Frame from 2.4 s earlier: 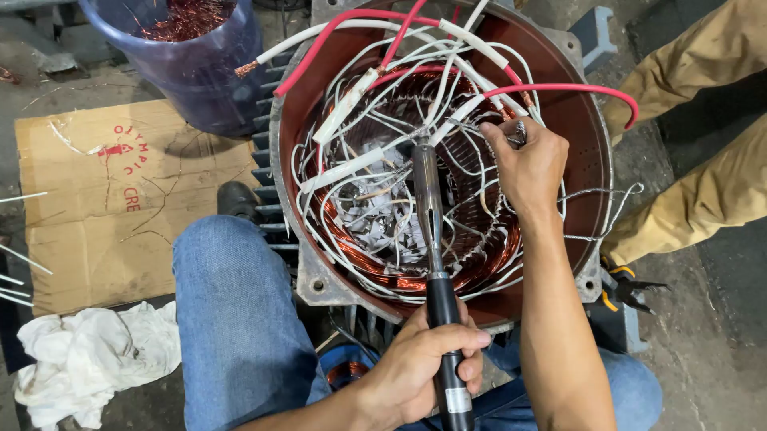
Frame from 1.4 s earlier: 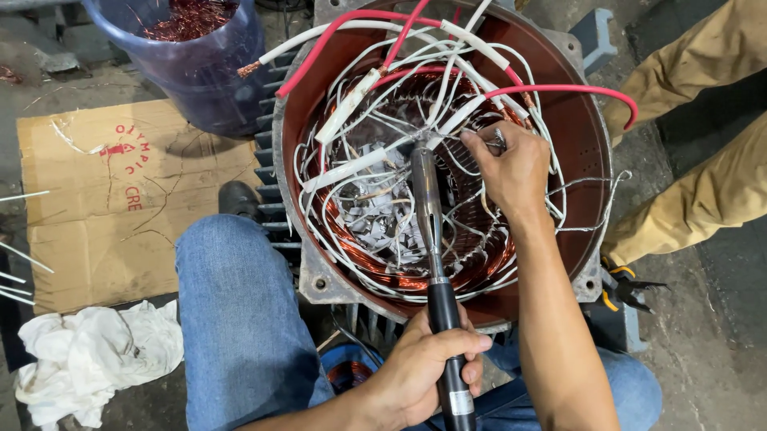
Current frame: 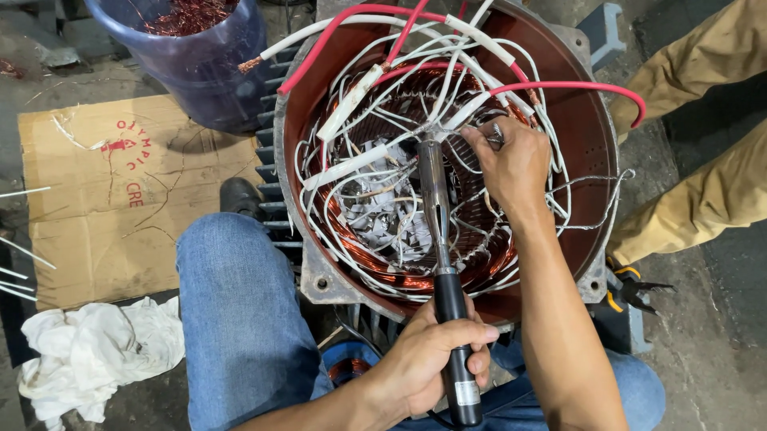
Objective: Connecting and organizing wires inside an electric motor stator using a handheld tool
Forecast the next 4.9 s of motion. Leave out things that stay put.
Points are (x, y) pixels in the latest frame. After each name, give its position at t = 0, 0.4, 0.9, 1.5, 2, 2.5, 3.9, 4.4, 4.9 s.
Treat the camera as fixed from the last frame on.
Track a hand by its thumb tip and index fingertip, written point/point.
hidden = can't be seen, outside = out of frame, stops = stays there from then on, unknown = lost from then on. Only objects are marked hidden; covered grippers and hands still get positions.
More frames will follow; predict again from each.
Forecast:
large soldering iron with black handle: (447, 278) (446, 276) (446, 275) (446, 275) (445, 276) (446, 276) (441, 278) (435, 282) (436, 301)
bundle of silver solder wire: (493, 134) (489, 131) (486, 135) (491, 136) (485, 135) (492, 136) (506, 127) (504, 128) (544, 107)
left hand: (488, 332)/(475, 317) (487, 331)/(473, 318) (489, 331)/(475, 318) (488, 331)/(475, 315) (488, 331)/(474, 316) (487, 334)/(473, 318) (484, 334)/(470, 319) (477, 340)/(462, 323) (466, 377)/(453, 360)
right hand: (464, 131)/(481, 139) (460, 127)/(476, 136) (464, 133)/(473, 134) (465, 134)/(474, 129) (459, 131)/(465, 125) (467, 134)/(476, 126) (482, 123)/(489, 125) (479, 124)/(487, 125) (524, 96)/(514, 108)

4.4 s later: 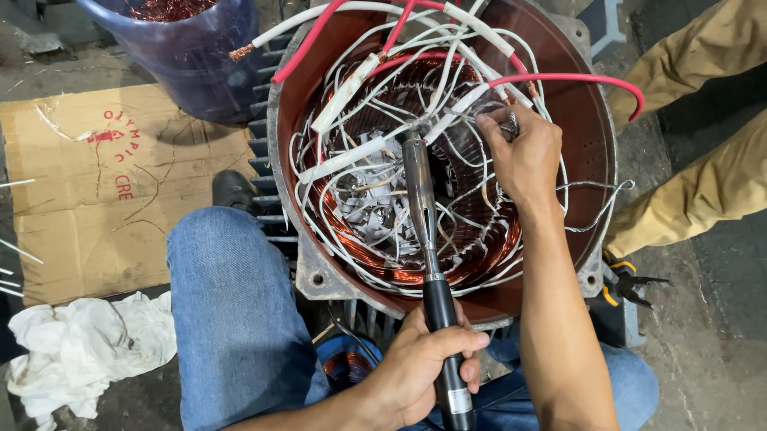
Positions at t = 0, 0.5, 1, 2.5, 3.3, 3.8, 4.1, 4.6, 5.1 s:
large soldering iron with black handle: (435, 281) (436, 301) (384, 269) (470, 279) (544, 273) (510, 258) (504, 258) (510, 262) (506, 265)
bundle of silver solder wire: (508, 127) (548, 106) (480, 103) (487, 368) (535, 371) (512, 356) (509, 357) (514, 365) (513, 367)
red lead wire with white sleeve: (383, 51) (383, 51) (383, 51) (383, 51) (383, 51) (383, 46) (390, 65) (432, 82) (421, 60)
left hand: (477, 341)/(462, 324) (464, 378)/(452, 360) (408, 358)/(396, 336) (491, 351)/(482, 348) (461, 219)/(440, 245) (369, 72)/(358, 58) (337, 110)/(329, 115) (407, 128)/(406, 134) (432, 65)/(425, 82)
right hand: (483, 122)/(491, 123) (528, 95)/(518, 107) (454, 107)/(471, 130) (495, 334)/(456, 320) (490, 373)/(498, 307) (469, 358)/(476, 314) (468, 361)/(473, 314) (472, 366)/(474, 322) (473, 369)/(475, 324)

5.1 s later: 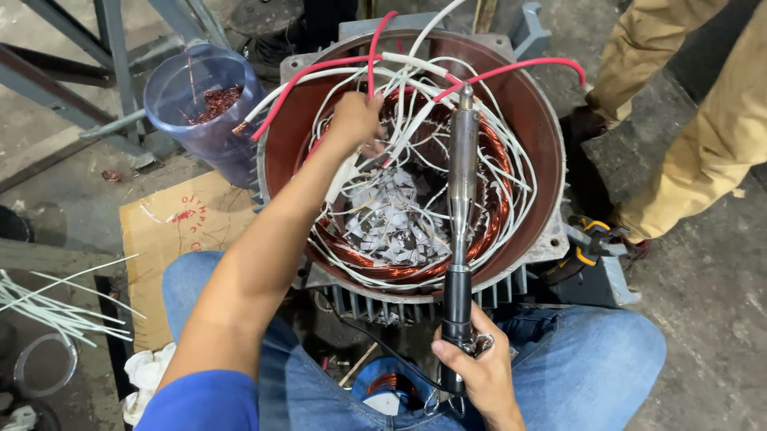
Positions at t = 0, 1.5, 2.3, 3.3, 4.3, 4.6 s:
large soldering iron with black handle: (459, 249) (479, 249) (475, 250) (474, 255) stops
bundle of silver solder wire: (479, 346) (492, 351) (489, 351) (488, 354) stops
red lead wire with white sleeve: (372, 98) (435, 114) (420, 83) (396, 129) stops
white lead wire with white sleeve: (404, 77) (416, 79) (415, 77) (423, 73) stops
left hand: (378, 99)/(380, 114) (435, 135)/(428, 142) (420, 90)/(402, 113) (357, 155)/(351, 157) (384, 124)/(392, 131) (376, 121)/(382, 120)
right hand: (437, 350)/(440, 309) (447, 354)/(451, 318) (443, 354)/(449, 306) (441, 356)/(449, 311) (445, 357)/(452, 313) (441, 356)/(448, 324)

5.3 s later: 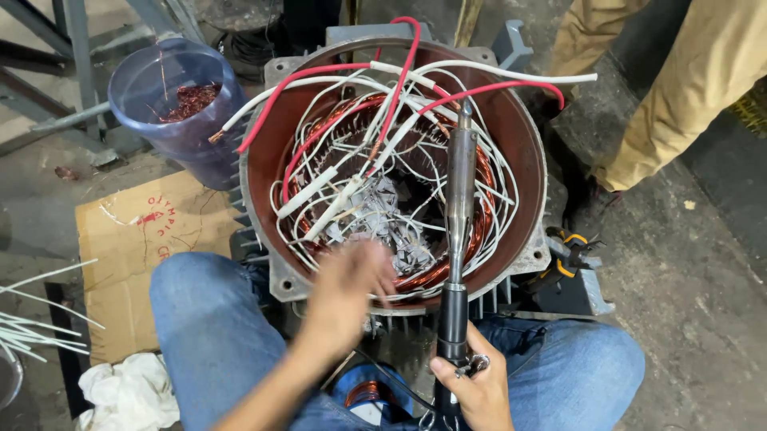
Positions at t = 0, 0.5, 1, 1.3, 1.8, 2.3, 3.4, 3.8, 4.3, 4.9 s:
large soldering iron with black handle: (455, 271) (429, 284) (417, 291) (379, 248) (380, 256) (391, 280) (399, 289) (401, 287) (405, 286) (408, 282)
bundle of silver solder wire: (475, 365) (465, 379) (505, 311) (461, 315) (454, 375) (606, 340) (447, 167) (442, 168) (423, 148) (402, 132)
left hand: (384, 253)/(395, 265) (448, 344)/(439, 355) (434, 359)/(430, 348) (400, 320)/(405, 290) (406, 328)/(400, 312) (421, 343)/(419, 333) (433, 348)/(430, 331) (432, 345)/(432, 328) (439, 344)/(436, 326) (443, 341)/(439, 322)
right hand: (435, 367)/(437, 328) (425, 373)/(440, 334) (499, 318)/(494, 299) (445, 317)/(445, 311) (446, 373)/(430, 364) (567, 338)/(575, 319) (419, 156)/(423, 157) (414, 159)/(422, 157) (398, 147)/(417, 143) (381, 138)/(400, 135)

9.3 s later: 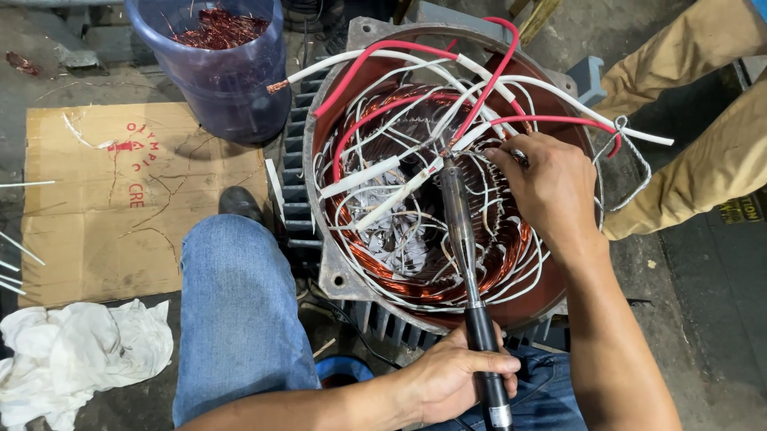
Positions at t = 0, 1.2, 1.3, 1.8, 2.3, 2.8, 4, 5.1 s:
bundle of silver solder wire: (519, 157) (510, 177) (508, 183) (509, 185) (515, 170) (511, 173) stops
right hand: (497, 155)/(505, 151) (484, 170)/(490, 167) (483, 176)/(490, 173) (484, 177)/(494, 177) (492, 165)/(501, 163) (488, 169)/(497, 165) stops

